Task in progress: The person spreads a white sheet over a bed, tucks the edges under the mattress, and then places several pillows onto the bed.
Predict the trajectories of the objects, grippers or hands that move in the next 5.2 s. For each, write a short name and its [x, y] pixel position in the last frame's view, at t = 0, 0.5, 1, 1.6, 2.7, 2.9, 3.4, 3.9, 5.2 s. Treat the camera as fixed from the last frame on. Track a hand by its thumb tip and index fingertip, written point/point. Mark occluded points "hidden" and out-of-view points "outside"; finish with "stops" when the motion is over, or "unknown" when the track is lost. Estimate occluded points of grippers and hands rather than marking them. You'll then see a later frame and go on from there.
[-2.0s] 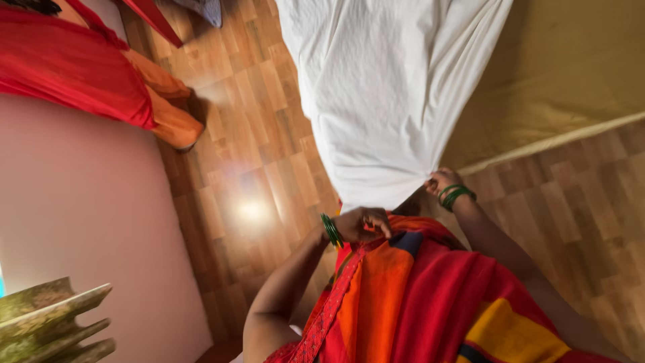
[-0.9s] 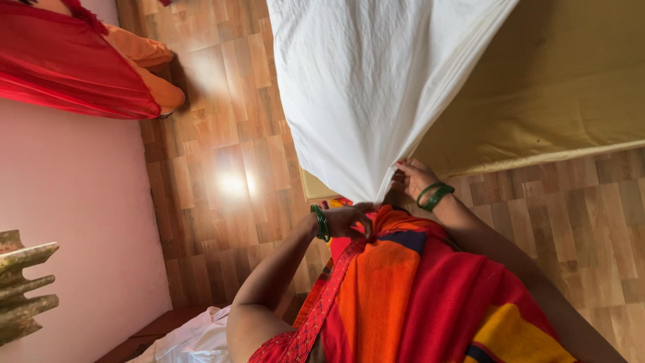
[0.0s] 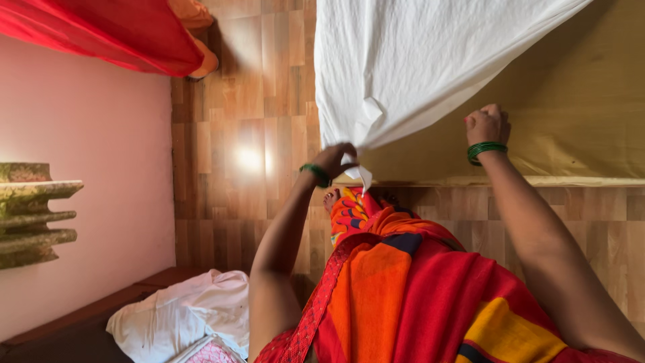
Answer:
white bed sheet: [413, 45] [416, 46] [414, 48] [422, 53] [439, 63] [437, 61] [436, 50] [430, 55] [466, 29]
left hand: [359, 165]/[354, 158] [394, 134]/[392, 121] [383, 160]/[383, 159] [373, 166]/[364, 156] [326, 203]/[328, 201] [326, 216]/[329, 211] [323, 202]/[323, 196] [335, 184]/[331, 180] [437, 171]/[430, 164]
right hand: [466, 122]/[468, 123] [422, 118]/[421, 101] [467, 119]/[466, 114] [468, 133]/[471, 135] [464, 175]/[463, 173] [461, 181]/[460, 178] [457, 171]/[454, 165] [460, 165]/[452, 159] [456, 156]/[460, 156]

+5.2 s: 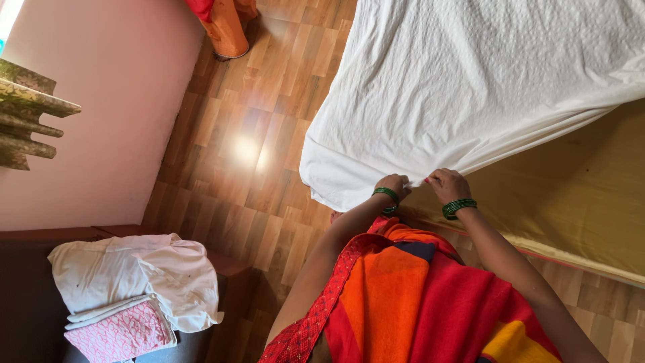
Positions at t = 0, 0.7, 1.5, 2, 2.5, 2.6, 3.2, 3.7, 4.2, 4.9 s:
white bed sheet: [464, 71] [471, 65] [466, 79] [476, 89] [484, 99] [485, 97] [492, 95] [482, 87] [491, 79] [546, 74]
left hand: [410, 191]/[406, 184] [417, 180]/[415, 176] [407, 196]/[404, 194] [400, 212]/[400, 210] [394, 215]/[395, 214] [396, 213]/[396, 212] [473, 220]/[478, 198] [471, 219]/[471, 214] [477, 211]/[477, 211] [481, 206]/[480, 205]
right hand: [428, 179]/[432, 181] [425, 178]/[430, 167] [481, 182]/[480, 180] [471, 226]/[474, 226] [474, 220]/[477, 220] [474, 216]/[478, 215] [485, 207]/[488, 205] [480, 216]/[480, 213] [529, 195]/[524, 190] [568, 156]/[566, 161]

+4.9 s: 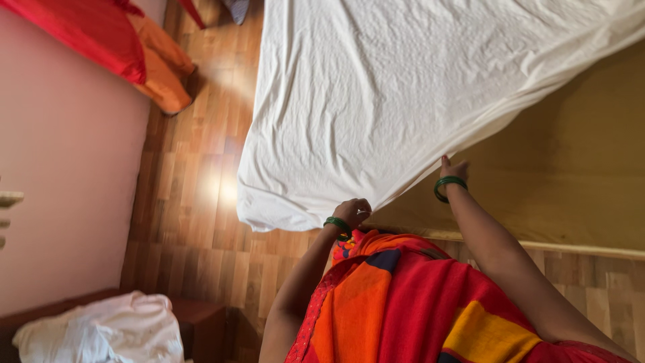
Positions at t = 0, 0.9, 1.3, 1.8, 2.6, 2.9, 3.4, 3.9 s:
white bed sheet: [393, 86] [401, 93] [410, 102] [412, 108] [400, 123] [399, 118] [426, 109] [440, 113]
left hand: [368, 215]/[368, 213] [374, 218]/[373, 217] [380, 229]/[381, 228] [378, 229]/[380, 229] [385, 241]/[385, 236] [429, 230]/[430, 223] [522, 234]/[521, 218] [515, 225]/[508, 219]
right hand: [440, 152]/[444, 155] [515, 142]/[498, 127] [505, 196]/[509, 197] [511, 205]/[515, 202] [529, 214]/[531, 205] [529, 206]/[530, 198] [540, 214]/[537, 208] [561, 177]/[564, 173]

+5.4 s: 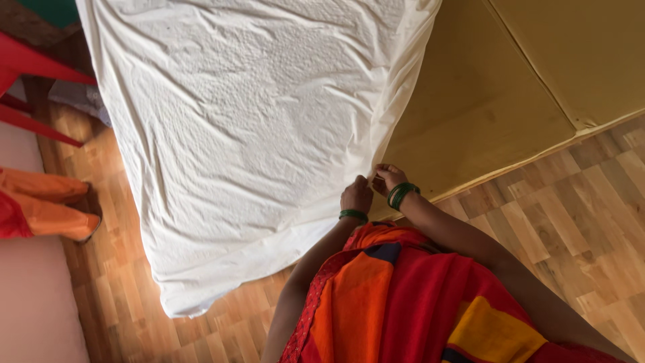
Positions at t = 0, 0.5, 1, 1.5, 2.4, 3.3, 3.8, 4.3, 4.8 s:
white bed sheet: [252, 131] [244, 112] [248, 103] [262, 78] [290, 40] [304, 50] [309, 45] [322, 41] [312, 48]
left hand: [367, 187]/[364, 184] [358, 191]/[357, 189] [360, 192]/[359, 188] [358, 187]/[355, 185] [442, 104]/[431, 98] [451, 129]/[442, 132] [455, 139]/[447, 141] [461, 138]/[454, 138] [451, 154]/[445, 153]
right hand: [379, 169]/[377, 167] [399, 134]/[400, 126] [388, 133]/[390, 133] [408, 89]/[400, 91] [440, 78]/[436, 86] [448, 65]/[445, 69] [498, 63]/[494, 67] [528, 68]/[523, 72] [491, 97]/[495, 98]

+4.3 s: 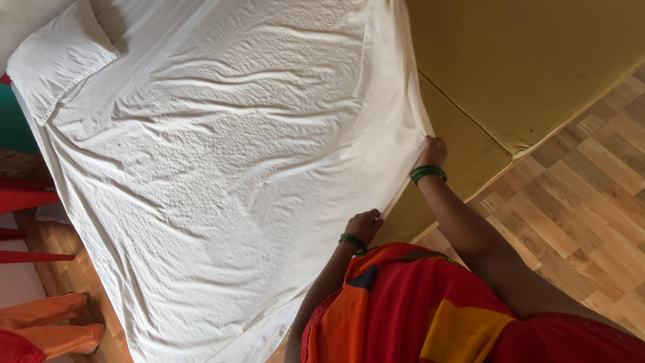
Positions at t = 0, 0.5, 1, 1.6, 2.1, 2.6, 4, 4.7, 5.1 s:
white bed sheet: [227, 166] [221, 172] [231, 143] [221, 146] [248, 119] [256, 124] [282, 98] [294, 65] [295, 50]
left hand: [382, 220]/[378, 218] [379, 235]/[375, 232] [383, 242]/[380, 230] [383, 241]/[389, 232] [418, 193]/[413, 175] [428, 172]/[422, 164] [457, 154]/[450, 140] [445, 151]/[439, 146] [452, 150]/[449, 149]
right hand: [428, 135]/[426, 138] [405, 166]/[411, 162] [385, 211]/[389, 196] [398, 171]/[398, 174] [428, 158]/[427, 159] [424, 154]/[423, 158] [459, 126]/[457, 130] [442, 128]/[441, 133] [443, 113]/[443, 119]

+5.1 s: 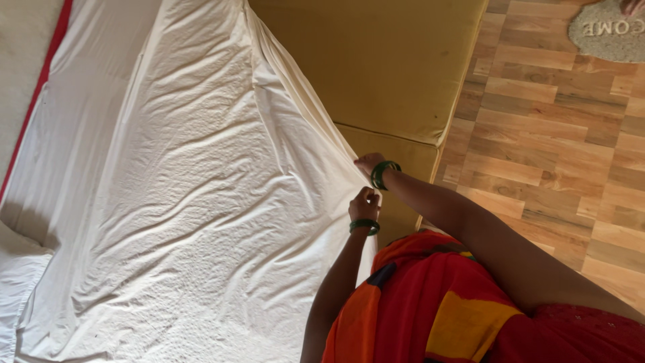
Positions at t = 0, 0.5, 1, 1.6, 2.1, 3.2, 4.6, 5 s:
white bed sheet: [192, 197] [192, 217] [193, 228] [219, 259] [234, 254] [256, 272] [265, 266] [263, 263]
left hand: [377, 194]/[374, 194] [368, 181]/[354, 176] [371, 171]/[368, 168] [373, 171]/[371, 169] [389, 163]/[387, 163] [409, 199]/[405, 198] [421, 227]/[422, 224] [408, 171]/[383, 169]
right hand: [352, 161]/[357, 164] [360, 154]/[360, 156] [348, 138]/[352, 145] [359, 107]/[361, 110] [368, 99]/[375, 109] [398, 120]/[405, 122] [422, 163]/[428, 159] [388, 160]/[395, 160]

